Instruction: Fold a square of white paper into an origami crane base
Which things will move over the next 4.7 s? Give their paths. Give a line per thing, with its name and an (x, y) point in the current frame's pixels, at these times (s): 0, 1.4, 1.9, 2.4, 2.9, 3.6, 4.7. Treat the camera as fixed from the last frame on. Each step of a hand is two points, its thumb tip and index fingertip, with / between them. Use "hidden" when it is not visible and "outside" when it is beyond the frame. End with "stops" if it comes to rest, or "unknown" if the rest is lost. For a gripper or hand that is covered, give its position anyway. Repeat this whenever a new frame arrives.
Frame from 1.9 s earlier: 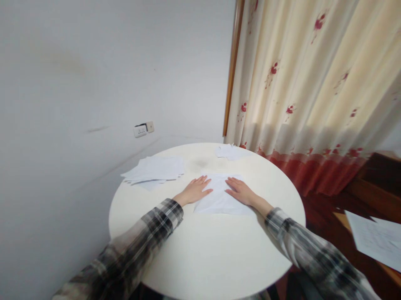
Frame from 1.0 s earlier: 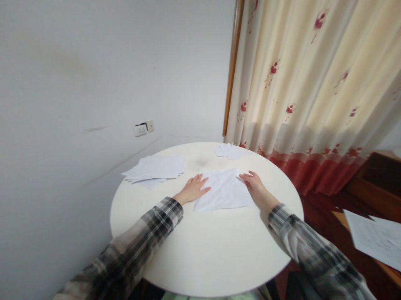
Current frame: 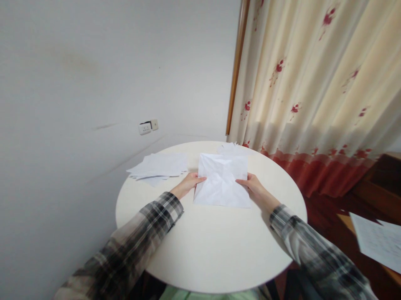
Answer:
white square paper: (222, 181) (218, 191) (217, 196) (216, 196) (219, 192) (223, 188) (218, 191)
left hand: (208, 179)/(208, 178) (201, 170)/(205, 165) (214, 183)/(215, 186) (213, 184)/(212, 186) (214, 182)/(217, 177) (221, 195)/(222, 184) (215, 186)/(217, 179)
right hand: (236, 182)/(236, 175) (234, 183)/(233, 183) (233, 184)/(231, 184) (237, 174)/(233, 175) (231, 185)/(232, 180) (229, 186)/(232, 172) (220, 189)/(219, 179)

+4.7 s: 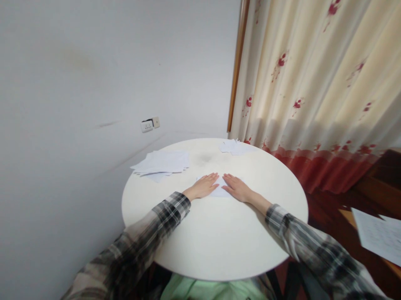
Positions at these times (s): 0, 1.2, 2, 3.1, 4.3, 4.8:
left hand: (218, 184)/(220, 177) (222, 190)/(222, 181) (219, 188)/(221, 175) (220, 187)/(220, 178) (224, 196)/(228, 187) (223, 196)/(227, 186)
right hand: (223, 187)/(222, 177) (232, 179)/(234, 169) (234, 190)/(222, 186) (226, 193)/(222, 195) (234, 191)/(231, 178) (242, 198)/(233, 179)

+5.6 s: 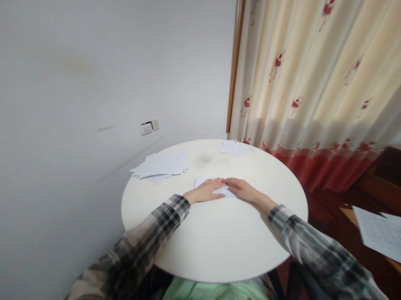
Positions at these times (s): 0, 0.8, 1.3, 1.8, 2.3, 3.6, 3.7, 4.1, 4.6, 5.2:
white square paper: (226, 191) (224, 188) (226, 188) (214, 166) (221, 177) (229, 192) (230, 192) (231, 191) (228, 187) (223, 188)
left hand: (225, 197)/(227, 185) (224, 195)/(224, 180) (225, 197)/(226, 181) (213, 170)/(215, 175) (219, 173)/(223, 176) (218, 189)/(223, 184) (217, 190)/(222, 185) (220, 191)/(227, 186) (220, 190)/(223, 184) (219, 190)/(222, 182)
right hand: (229, 188)/(223, 181) (229, 190)/(229, 181) (230, 180)/(228, 182) (232, 178)/(231, 174) (230, 178)/(229, 180) (234, 179)/(235, 177) unknown

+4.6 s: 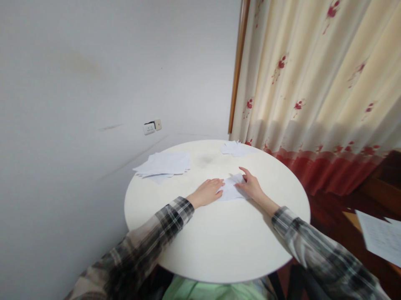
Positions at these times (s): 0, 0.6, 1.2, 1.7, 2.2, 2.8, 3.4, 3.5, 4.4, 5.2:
left hand: (222, 192)/(226, 185) (222, 191)/(224, 183) (222, 191)/(227, 187) (222, 191)/(227, 187) (226, 197)/(227, 187) stops
right hand: (237, 184)/(239, 169) (235, 194)/(228, 197) (236, 197)/(228, 200) (235, 198)/(227, 199) (232, 191)/(229, 191) (240, 196)/(232, 183) (248, 203)/(235, 185) (248, 203)/(236, 186) (230, 185)/(229, 186) (235, 191)/(230, 178)

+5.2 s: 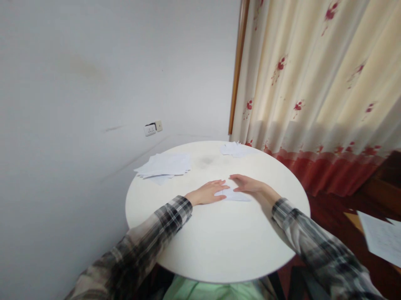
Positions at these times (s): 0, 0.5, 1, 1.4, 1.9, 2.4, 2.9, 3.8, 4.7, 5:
white square paper: (232, 195) (232, 194) (234, 194) (233, 193) (233, 193) (232, 194) (225, 189) (221, 190) (230, 192) (228, 192)
left hand: (226, 198)/(230, 188) (227, 194)/(229, 189) (226, 193)/(232, 188) (227, 194)/(226, 180) unknown
right hand: (234, 192)/(229, 178) (240, 199)/(230, 181) (244, 203)/(232, 183) (245, 203)/(232, 184) (247, 206)/(233, 185) (236, 183)/(232, 178) (225, 182)/(220, 178) (228, 184)/(222, 180) (228, 178)/(226, 174) (227, 191)/(224, 181)

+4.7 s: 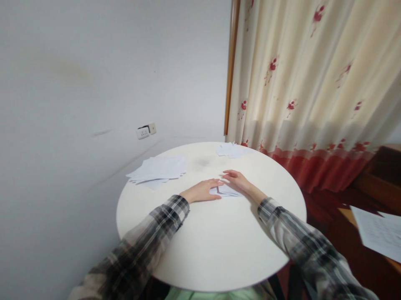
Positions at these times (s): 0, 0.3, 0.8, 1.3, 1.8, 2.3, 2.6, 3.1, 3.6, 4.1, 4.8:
white square paper: (226, 191) (224, 191) (222, 189) (220, 175) (218, 176) (214, 183) (215, 184) (218, 186) (221, 186) stops
left hand: (220, 199)/(224, 184) (220, 197)/(223, 185) (215, 192)/(223, 182) (208, 177)/(216, 168) (209, 177)/(217, 166) (205, 180)/(214, 172) (207, 181)/(215, 173) (211, 181)/(217, 175) (211, 184)/(217, 175) (211, 181)/(216, 174) (214, 179)/(220, 170)
right hand: (224, 178)/(222, 174) (223, 190)/(220, 180) (222, 189)/(219, 180) (237, 163)/(225, 163) (221, 179)/(221, 172) (226, 181)/(219, 172) (225, 178)/(220, 171) (225, 177)/(221, 176) (224, 176)/(223, 176) (227, 177)/(221, 173) (231, 177)/(224, 170)

